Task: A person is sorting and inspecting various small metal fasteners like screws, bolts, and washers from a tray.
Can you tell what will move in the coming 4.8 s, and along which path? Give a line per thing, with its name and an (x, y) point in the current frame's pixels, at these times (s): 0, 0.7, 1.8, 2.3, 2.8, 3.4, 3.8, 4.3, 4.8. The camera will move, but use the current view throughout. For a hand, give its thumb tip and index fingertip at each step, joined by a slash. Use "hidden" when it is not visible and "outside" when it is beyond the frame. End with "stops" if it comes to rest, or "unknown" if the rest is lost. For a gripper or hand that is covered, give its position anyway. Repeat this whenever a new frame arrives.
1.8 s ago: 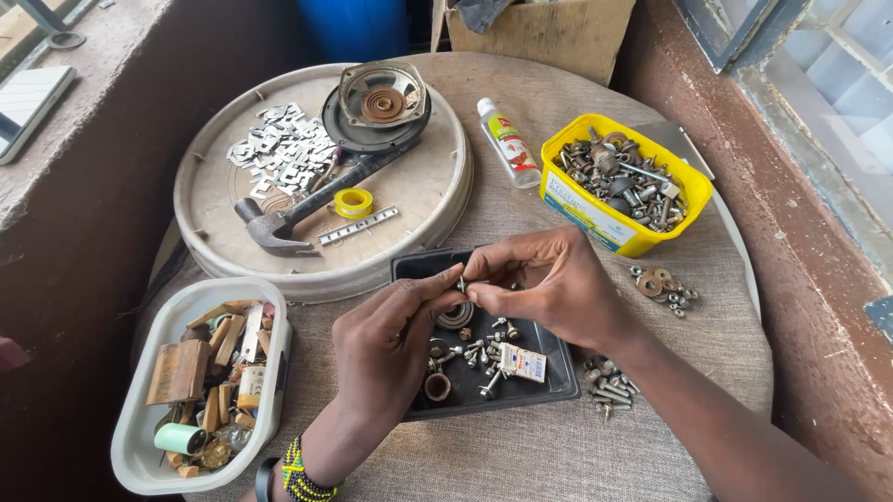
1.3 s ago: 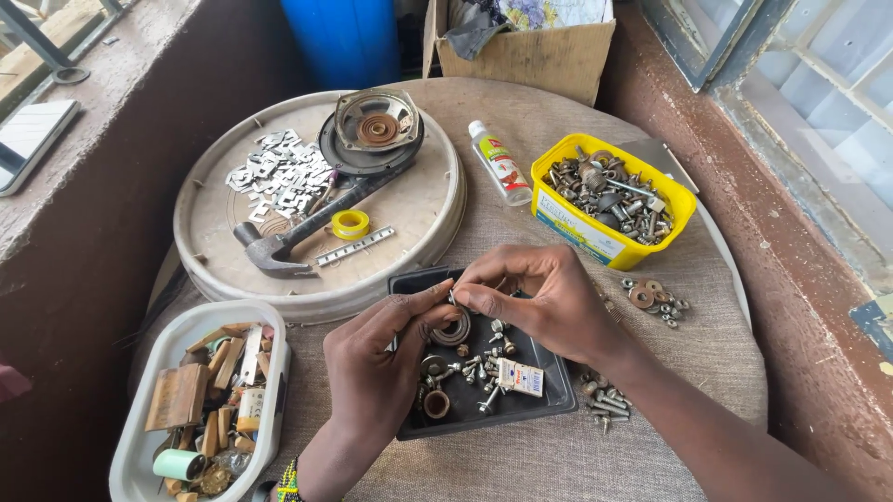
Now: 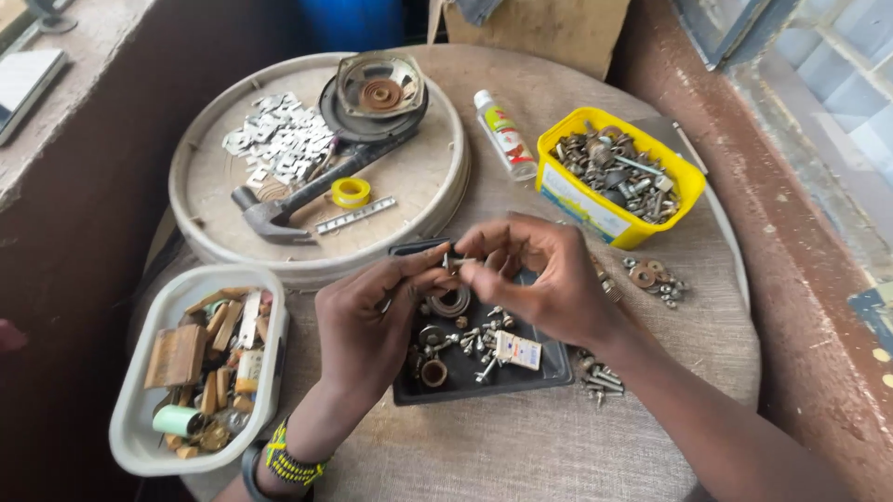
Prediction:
left hand: (431, 267)/(443, 246) (437, 268)/(444, 244) (439, 273)/(446, 252) (438, 272)/(444, 248) (443, 275)/(447, 256) (450, 282)/(454, 260) (434, 266)/(438, 247) stops

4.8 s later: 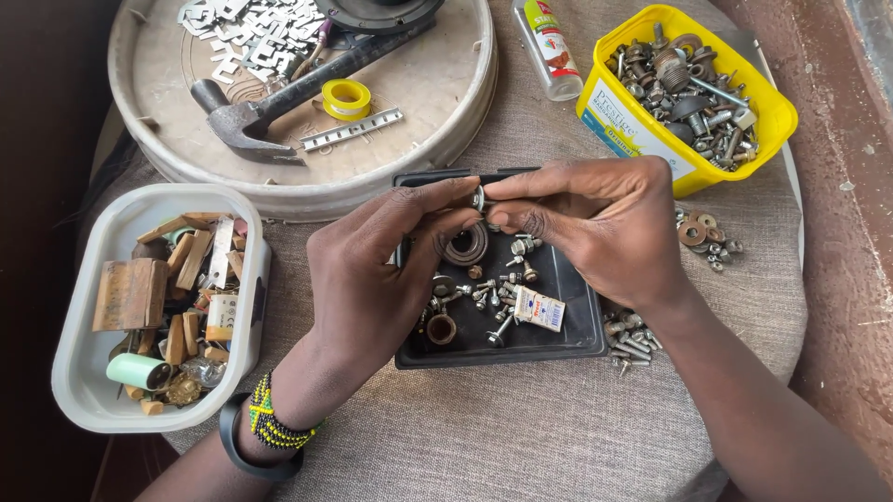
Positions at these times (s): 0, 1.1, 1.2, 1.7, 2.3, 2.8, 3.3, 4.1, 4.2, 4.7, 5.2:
left hand: (464, 209)/(472, 184) (467, 215)/(473, 206) (467, 215)/(473, 204) (465, 219)/(475, 201) (463, 216)/(472, 207) (466, 212)/(473, 204) (463, 212)/(469, 207) (463, 212)/(473, 202) stops
right hand: (493, 220)/(493, 187) (490, 205)/(491, 200) (487, 206)/(485, 202) (488, 212)/(510, 194) (486, 216)/(516, 193) (490, 206)/(485, 195) (487, 213)/(493, 194) (502, 199)/(513, 177) (496, 201)/(506, 180) (489, 211)/(523, 164) (490, 215)/(482, 199)

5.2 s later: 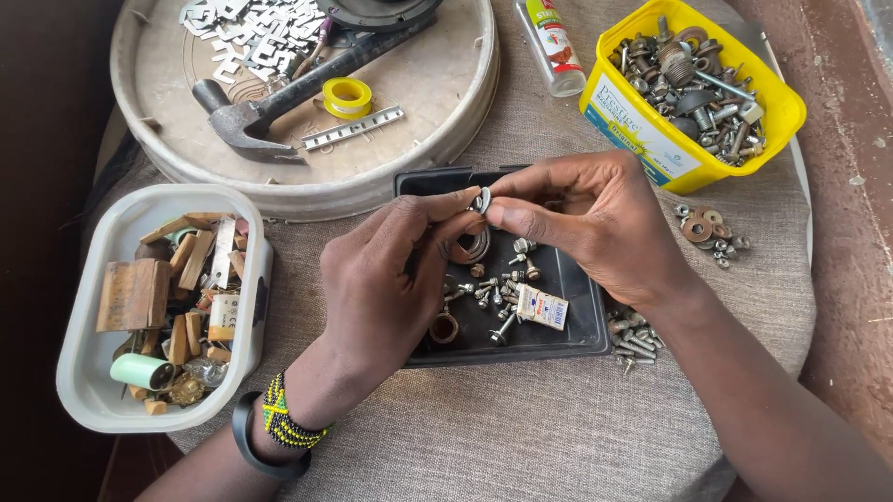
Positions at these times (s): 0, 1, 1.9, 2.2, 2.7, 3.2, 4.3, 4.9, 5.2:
left hand: (465, 216)/(472, 198) (457, 213)/(478, 177) (465, 224)/(478, 192) (457, 224)/(480, 192) (474, 231)/(484, 194) (473, 231)/(485, 195) (484, 230)/(478, 206) (483, 227)/(480, 201) (474, 221)/(471, 201)
right hand: (491, 213)/(483, 197) (486, 222)/(489, 189) (501, 230)/(494, 197) (497, 204)/(494, 205) (493, 229)/(499, 191) (496, 224)/(495, 205) (493, 222)/(505, 187) (503, 205)/(497, 199) (502, 208)/(500, 203)

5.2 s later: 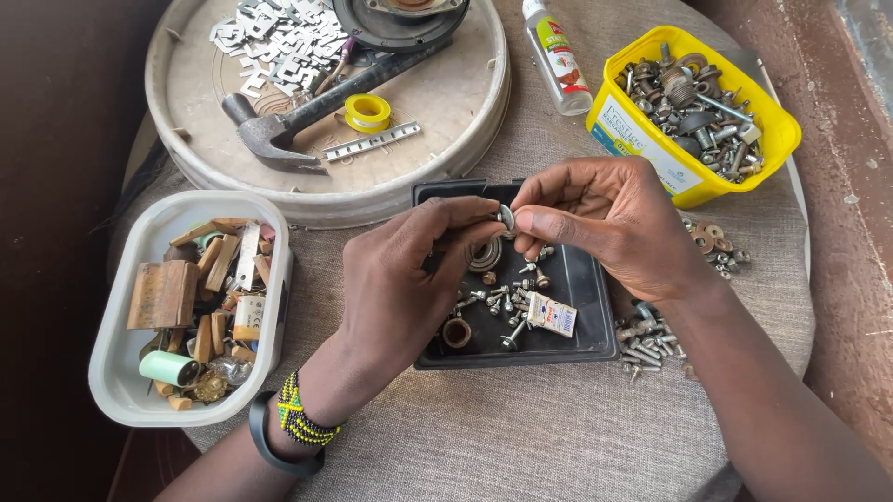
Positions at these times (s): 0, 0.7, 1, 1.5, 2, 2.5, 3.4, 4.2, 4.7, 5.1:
small silver bolt with washer: (505, 218) (511, 230) (507, 227) (514, 227) (506, 224) (511, 231) (500, 243) (495, 238) stops
left hand: (493, 228)/(491, 209) (502, 242)/(497, 220) (501, 239)/(492, 225) (504, 239)/(496, 226) (500, 235)/(492, 229) (502, 236)/(490, 245) (492, 234)/(465, 270) stops
right hand: (518, 217)/(515, 212) (520, 242)/(514, 221) (518, 227)/(511, 211) (518, 242)/(541, 215) (518, 239)/(511, 219) (515, 247)/(517, 222) (506, 259)/(512, 240) (495, 253)/(489, 240) (497, 256)/(501, 231) (498, 249)/(511, 230)

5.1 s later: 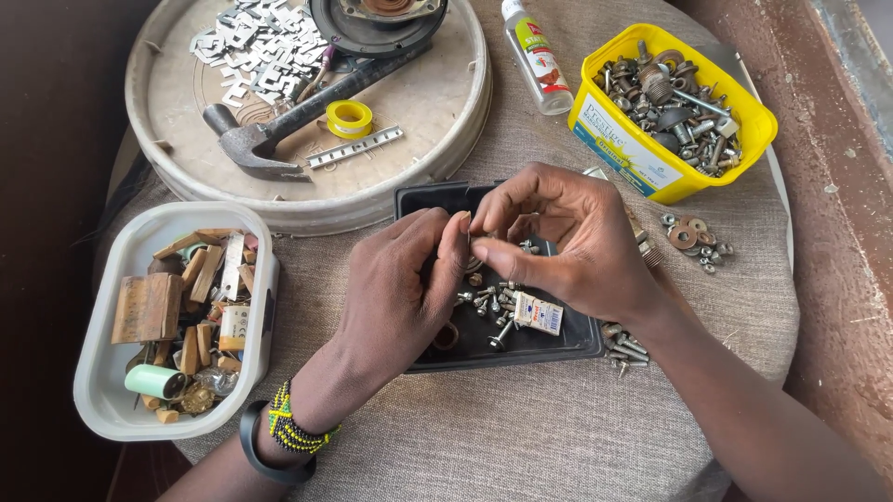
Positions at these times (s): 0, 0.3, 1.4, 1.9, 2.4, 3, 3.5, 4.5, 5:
right hand: (478, 251)/(489, 231) (479, 261)/(488, 238) (472, 258)/(492, 186) (469, 257)/(483, 190) (473, 255)/(471, 184) (474, 249)/(483, 191) (472, 270)/(493, 194) (476, 248)/(498, 200) (479, 253)/(494, 198)

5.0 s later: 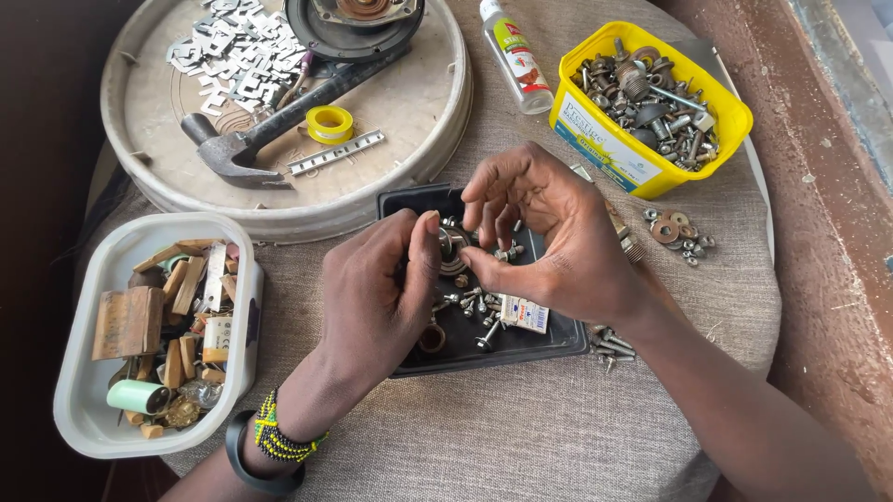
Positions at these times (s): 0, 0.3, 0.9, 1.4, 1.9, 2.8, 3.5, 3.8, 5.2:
left hand: (432, 222)/(411, 274) (435, 222)/(419, 274) (440, 226)/(418, 280) (432, 222)/(417, 274) (437, 225)/(421, 274) (433, 221)/(421, 270) (439, 230)/(432, 274) (450, 236)/(435, 267) (445, 234)/(445, 268)
right hand: (459, 256)/(472, 201) (449, 258)/(463, 207) (454, 259)/(464, 199) (449, 257)/(462, 179) (449, 258)/(459, 189) (450, 253)/(458, 198) (450, 255)/(461, 200) (457, 263)/(470, 203) (455, 237)/(460, 233)

